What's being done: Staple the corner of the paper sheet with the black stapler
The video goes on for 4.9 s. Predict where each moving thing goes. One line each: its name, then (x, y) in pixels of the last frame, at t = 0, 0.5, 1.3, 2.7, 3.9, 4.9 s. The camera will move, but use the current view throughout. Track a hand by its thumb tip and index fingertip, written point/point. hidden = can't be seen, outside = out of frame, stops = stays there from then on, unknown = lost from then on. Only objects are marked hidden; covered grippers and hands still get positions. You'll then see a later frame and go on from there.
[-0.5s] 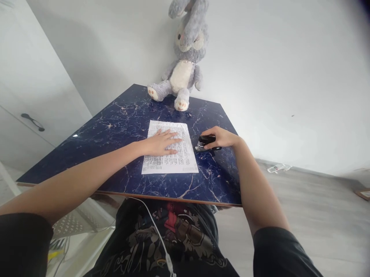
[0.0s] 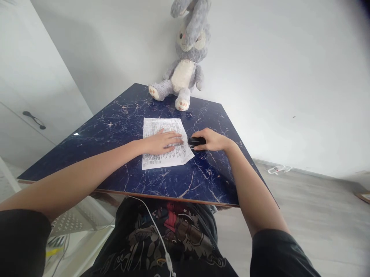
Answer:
black stapler: (197, 143) (199, 141) (199, 143) (200, 146) (211, 152) (158, 138)
printed paper sheet: (166, 143) (166, 142) (166, 142) (167, 142) (207, 158) (148, 147)
left hand: (175, 148)/(184, 142) (172, 153)/(188, 153) (174, 156)/(190, 155) (171, 153)/(189, 153) (162, 128)/(165, 136) (162, 126)/(161, 138)
right hand: (195, 148)/(196, 145) (197, 147)/(199, 143) (194, 149)/(195, 145) (192, 146)/(195, 146) (207, 143)/(210, 150) (152, 121)/(152, 115)

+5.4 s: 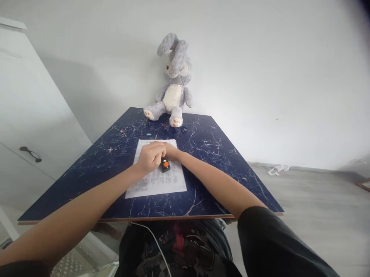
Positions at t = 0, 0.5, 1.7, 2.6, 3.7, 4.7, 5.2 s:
black stapler: (164, 163) (184, 158) (186, 159) (175, 148) (182, 159) stops
printed paper sheet: (163, 167) (182, 168) stops
left hand: (162, 149)/(162, 158) (175, 164)/(175, 154) (174, 168)/(173, 145) (169, 145)/(169, 146) (173, 145)/(169, 137) (151, 142)/(151, 134) (148, 141)/(151, 140)

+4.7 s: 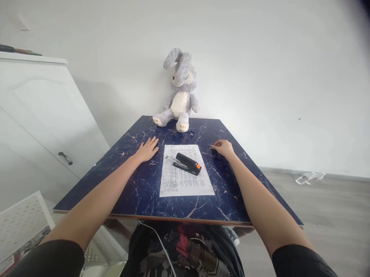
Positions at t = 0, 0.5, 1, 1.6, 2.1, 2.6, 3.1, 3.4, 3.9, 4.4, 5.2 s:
black stapler: (187, 164) (187, 164) (186, 163) (185, 162) (185, 162) (186, 161) (185, 162) (210, 146) (208, 153) (205, 155) (190, 154)
strip of staples: (156, 144) (156, 145) (163, 149) (168, 155) (169, 156) hidden hidden hidden hidden hidden hidden
left hand: (158, 148)/(159, 140) (155, 146)/(159, 145) (169, 148)/(170, 147) (175, 158)/(176, 157) (176, 162)/(176, 160) (169, 163)/(174, 159) (179, 168)/(182, 151) (178, 168)/(179, 154) (176, 167)/(177, 154) (177, 167)/(177, 154) (176, 158)/(176, 154)
right hand: (213, 146)/(214, 147) (197, 146)/(196, 146) (184, 171)/(185, 164) (185, 168)/(185, 163) (185, 168)/(183, 163) (186, 166)/(186, 163) (184, 167)/(183, 163) (208, 148)/(207, 145) (205, 157)/(202, 153) (195, 150)/(194, 153) (186, 151)/(189, 152)

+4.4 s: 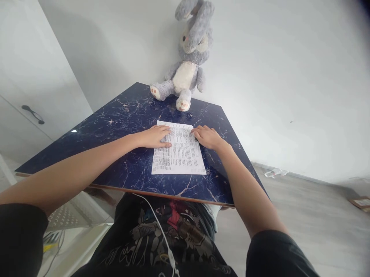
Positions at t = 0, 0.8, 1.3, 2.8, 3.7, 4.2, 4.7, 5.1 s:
black stapler: (201, 138) (187, 135) (210, 154) (171, 139) (188, 141) (188, 142) (185, 134) (177, 133)
printed paper sheet: (177, 148) (177, 148) (204, 161) (166, 152) (181, 151) stops
left hand: (172, 146)/(173, 132) (172, 136)/(172, 132) (170, 127)/(168, 130) (165, 119)/(165, 126) (170, 135)/(172, 134) (165, 127)/(169, 129) (168, 122)/(169, 122) (173, 127)/(171, 128)
right hand: (194, 131)/(192, 135) (185, 130)/(188, 132) (205, 146)/(211, 152) (167, 138)/(168, 137) (191, 141)/(183, 140) (201, 145)/(188, 136) (188, 140)/(179, 130) (183, 135)/(171, 132)

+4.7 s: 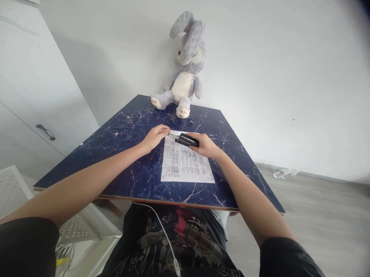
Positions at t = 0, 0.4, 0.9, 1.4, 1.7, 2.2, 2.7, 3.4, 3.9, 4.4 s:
black stapler: (187, 141) (180, 141) (188, 147) stops
strip of staples: hidden hidden hidden (191, 134) (212, 135) hidden hidden hidden hidden hidden
strip of staples: (164, 128) (164, 128) hidden hidden hidden (159, 130) (161, 128) (169, 142) (170, 142) hidden
left hand: (170, 131)/(172, 131) (175, 135)/(173, 136) (174, 130)/(173, 126) (174, 135)/(172, 136) (163, 133)/(165, 128) (159, 134)/(162, 132) (168, 129)/(168, 126) (174, 148)/(175, 145) stops
right hand: (191, 146)/(181, 137) (186, 142)/(174, 140) (187, 150)/(184, 144) (189, 135)/(187, 135) (213, 133)/(213, 133) (209, 131)/(207, 131) (193, 136)/(191, 137) (193, 140)/(190, 140) stops

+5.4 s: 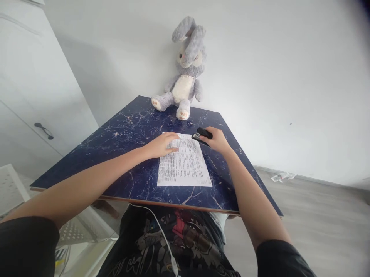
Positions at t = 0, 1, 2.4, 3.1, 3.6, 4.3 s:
black stapler: (202, 136) (199, 144) (193, 153) stops
printed paper sheet: (183, 160) (167, 163) (156, 166) stops
left hand: (179, 149)/(181, 140) (176, 160)/(184, 152) (177, 155)/(180, 156) (177, 156)/(182, 158) (178, 162)/(183, 160) (178, 161)/(181, 154)
right hand: (200, 137)/(203, 137) (198, 146)/(200, 145) (192, 157)/(196, 154) (189, 157)/(194, 154) (189, 159)/(192, 155) (184, 157)/(187, 155)

